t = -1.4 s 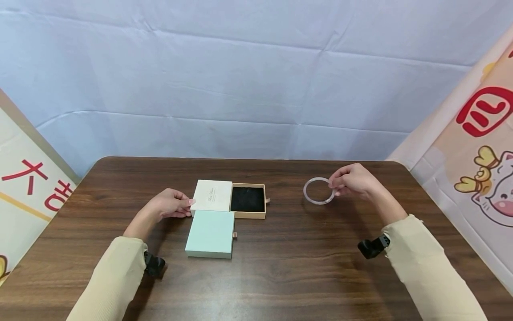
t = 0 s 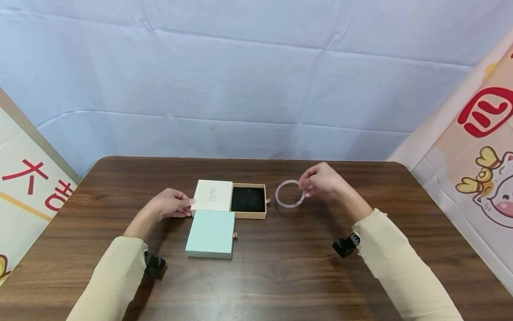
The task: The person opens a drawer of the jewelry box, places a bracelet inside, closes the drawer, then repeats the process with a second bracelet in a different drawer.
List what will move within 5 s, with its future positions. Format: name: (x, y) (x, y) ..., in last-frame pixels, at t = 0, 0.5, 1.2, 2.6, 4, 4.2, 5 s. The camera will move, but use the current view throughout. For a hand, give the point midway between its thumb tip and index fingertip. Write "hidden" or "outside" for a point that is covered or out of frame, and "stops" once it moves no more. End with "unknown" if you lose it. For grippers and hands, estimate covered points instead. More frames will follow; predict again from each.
translucent pale bangle bracelet: (290, 193) (279, 195) (271, 196) (262, 196) (259, 197) (258, 197) (255, 198)
right hand: (306, 185) (294, 186) (286, 186) (277, 186) (276, 187) (275, 188) (271, 191)

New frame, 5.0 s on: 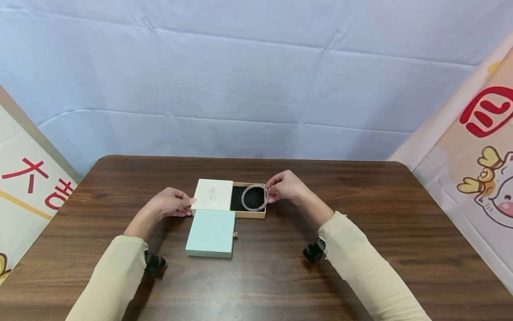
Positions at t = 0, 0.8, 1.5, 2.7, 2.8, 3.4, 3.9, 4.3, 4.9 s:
right hand: (272, 190) (270, 191) (269, 192) (276, 190) (276, 192) (274, 196) (273, 199) stops

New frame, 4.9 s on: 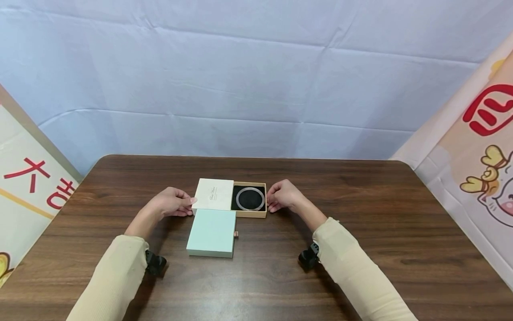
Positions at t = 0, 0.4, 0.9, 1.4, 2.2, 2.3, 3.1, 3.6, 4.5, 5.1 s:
right hand: (272, 200) (272, 201) (271, 200) (271, 201) (270, 201) (270, 201) (268, 200) (268, 199) (260, 199) (256, 198)

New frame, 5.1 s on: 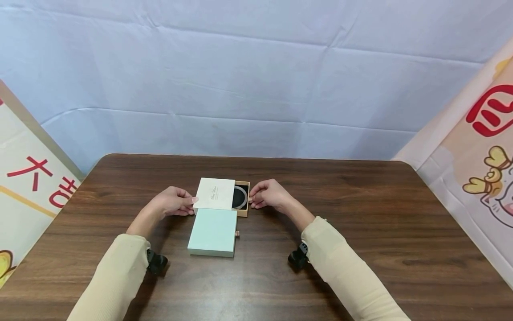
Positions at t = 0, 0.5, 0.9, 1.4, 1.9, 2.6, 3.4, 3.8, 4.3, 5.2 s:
right hand: (257, 198) (253, 198) (249, 198) (247, 199) (245, 200) (244, 200) (244, 200) (244, 200) (247, 199) (265, 197)

